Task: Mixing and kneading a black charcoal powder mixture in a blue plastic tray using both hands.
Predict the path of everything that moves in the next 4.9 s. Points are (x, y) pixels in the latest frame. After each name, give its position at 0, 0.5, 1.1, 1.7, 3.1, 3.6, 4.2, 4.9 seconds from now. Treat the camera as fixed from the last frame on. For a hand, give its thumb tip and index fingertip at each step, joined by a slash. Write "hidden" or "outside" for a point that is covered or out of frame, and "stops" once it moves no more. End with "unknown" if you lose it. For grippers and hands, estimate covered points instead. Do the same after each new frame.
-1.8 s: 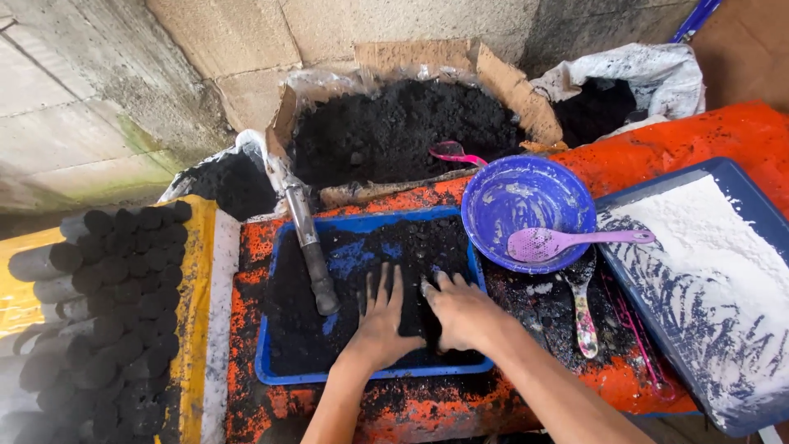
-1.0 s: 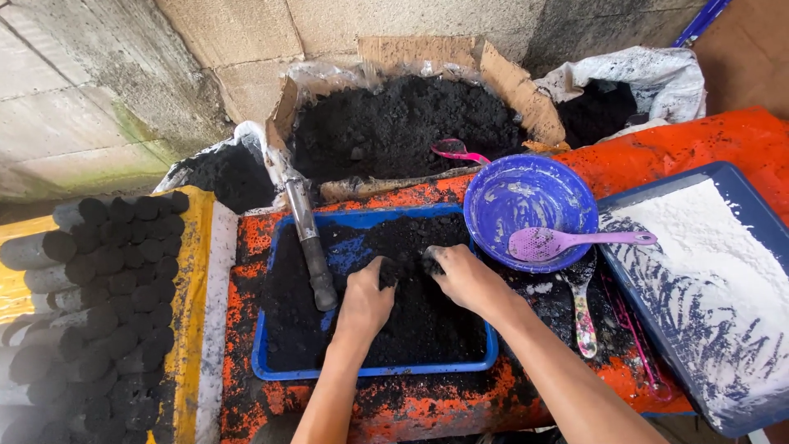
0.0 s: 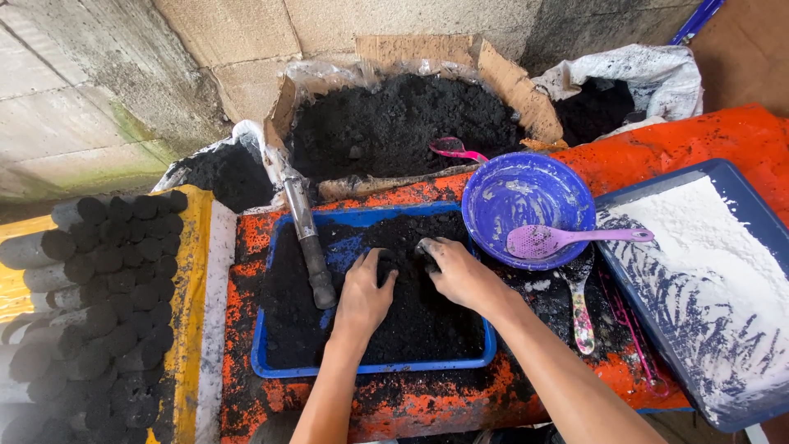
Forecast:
black charcoal powder mixture: (402, 281) (396, 276) (394, 294) (383, 292) (395, 297) stops
left hand: (394, 268)/(382, 249) (420, 310)/(408, 273) (410, 368)/(400, 336) (406, 345)/(397, 321) (390, 315)/(387, 297) (391, 290)/(391, 296) (385, 294)/(369, 271) (377, 291)/(371, 276)
right hand: (427, 275)/(419, 248) (428, 288)/(423, 268) (469, 369)/(468, 335) (420, 355)/(432, 353) (419, 287)/(433, 278) (424, 282)/(440, 258) (402, 402)/(379, 370) (391, 397)/(395, 399)

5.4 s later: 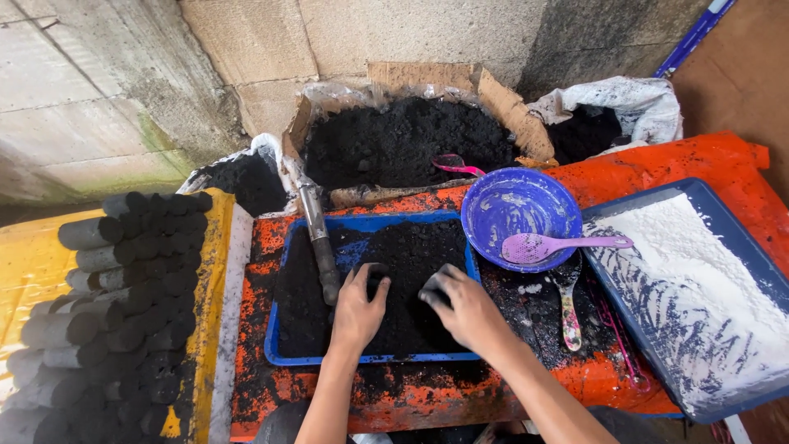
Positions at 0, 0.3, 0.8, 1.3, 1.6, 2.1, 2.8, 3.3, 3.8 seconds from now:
left hand: (389, 275)/(375, 263) (396, 276)/(383, 265) (411, 302)/(408, 281) (416, 308)/(410, 276) (407, 296)/(411, 287) (413, 278)/(407, 271) (423, 330)/(409, 303) (417, 302)/(397, 284) (405, 332)/(378, 322)
right hand: (426, 303)/(426, 297) (426, 290)/(430, 286) (438, 292)/(437, 278) (434, 310)/(426, 278) (428, 294)/(427, 269) (441, 280)/(445, 266) (439, 322)/(440, 313) (432, 295)/(436, 291) (452, 346)/(455, 342)

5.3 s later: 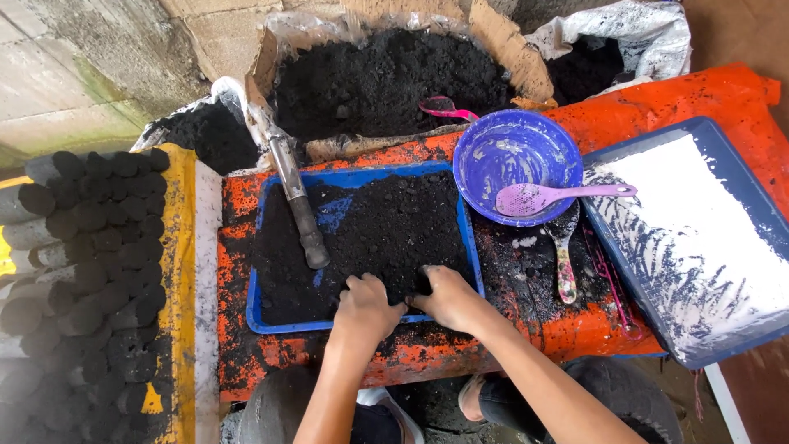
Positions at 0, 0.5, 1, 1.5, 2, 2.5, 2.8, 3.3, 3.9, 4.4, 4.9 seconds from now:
left hand: (405, 306)/(362, 286) (404, 266)/(379, 253) (401, 243)/(392, 235) (381, 240)/(386, 225) (388, 261)/(381, 226) (376, 238)/(377, 236) (390, 236)/(391, 254) (400, 241)/(392, 223) (380, 227)/(384, 241) (385, 225)/(383, 238) (426, 295)/(393, 226)
right hand: (413, 300)/(423, 272) (418, 270)/(419, 249) (436, 304)/(429, 287) (424, 266)/(420, 255) (423, 272)/(404, 229) (412, 255)/(414, 236) (416, 240)/(420, 216) (409, 247)/(416, 216) (416, 248)/(414, 230) (415, 270)/(411, 251) (430, 277)/(425, 227)

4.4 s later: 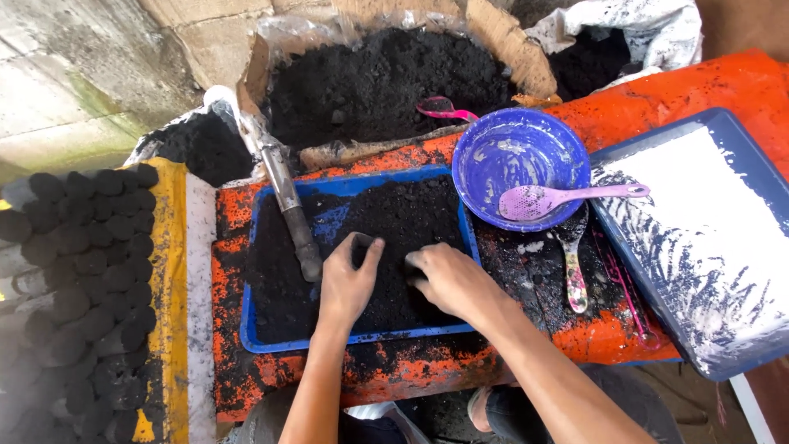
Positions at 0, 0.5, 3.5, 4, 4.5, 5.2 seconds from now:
black charcoal powder mixture: (392, 254) (395, 254) (411, 219) (396, 225) (394, 237) (401, 259)
left hand: (380, 238)/(379, 251) (426, 311)/(389, 237) unknown
right hand: (414, 283)/(410, 263) (430, 292)/(424, 237) (428, 273)/(433, 236) (419, 270)/(424, 236) (425, 265)/(431, 232) (420, 257)/(420, 224)

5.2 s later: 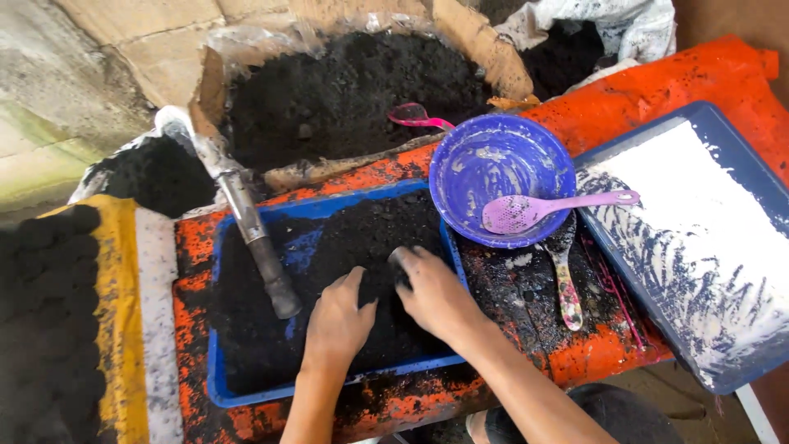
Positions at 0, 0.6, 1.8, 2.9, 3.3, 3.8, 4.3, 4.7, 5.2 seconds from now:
left hand: (372, 302)/(359, 267) (364, 271)/(350, 248) (377, 290)/(372, 269) (365, 277)/(341, 236) (369, 264)/(354, 241) (367, 264)/(371, 260) (381, 235)/(369, 210) (396, 222)/(382, 208) (381, 294)/(371, 282)
right hand: (396, 287)/(394, 250) (397, 301)/(384, 270) (395, 287)/(404, 272) (374, 323)/(382, 251) (383, 340)/(374, 266) (373, 262)/(381, 254) (397, 307)/(388, 266) (418, 282)/(413, 242) (391, 268)/(395, 263)

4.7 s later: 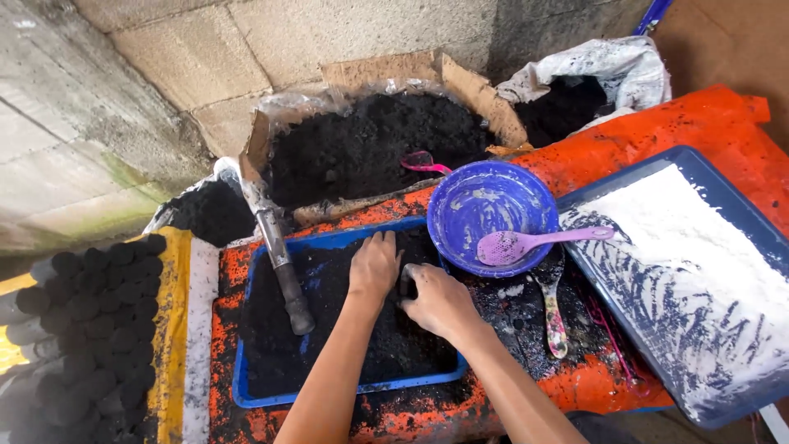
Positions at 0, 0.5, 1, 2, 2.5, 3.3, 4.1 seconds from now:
black charcoal powder mixture: (388, 311) (379, 310) (369, 302) (367, 305) (366, 302) (373, 297) (365, 299)
left hand: (401, 254)/(389, 241) (374, 310)/(369, 301) (379, 304)/(378, 299) (366, 297)/(367, 314) (361, 298)/(367, 278) (371, 301)/(368, 277) (367, 302)/(365, 284)
right hand: (408, 302)/(408, 269) (383, 288)/(388, 285) (378, 287)/(385, 279) (402, 319)/(397, 289) (386, 279)/(395, 269) (390, 267)/(387, 259) (374, 289)/(383, 305)

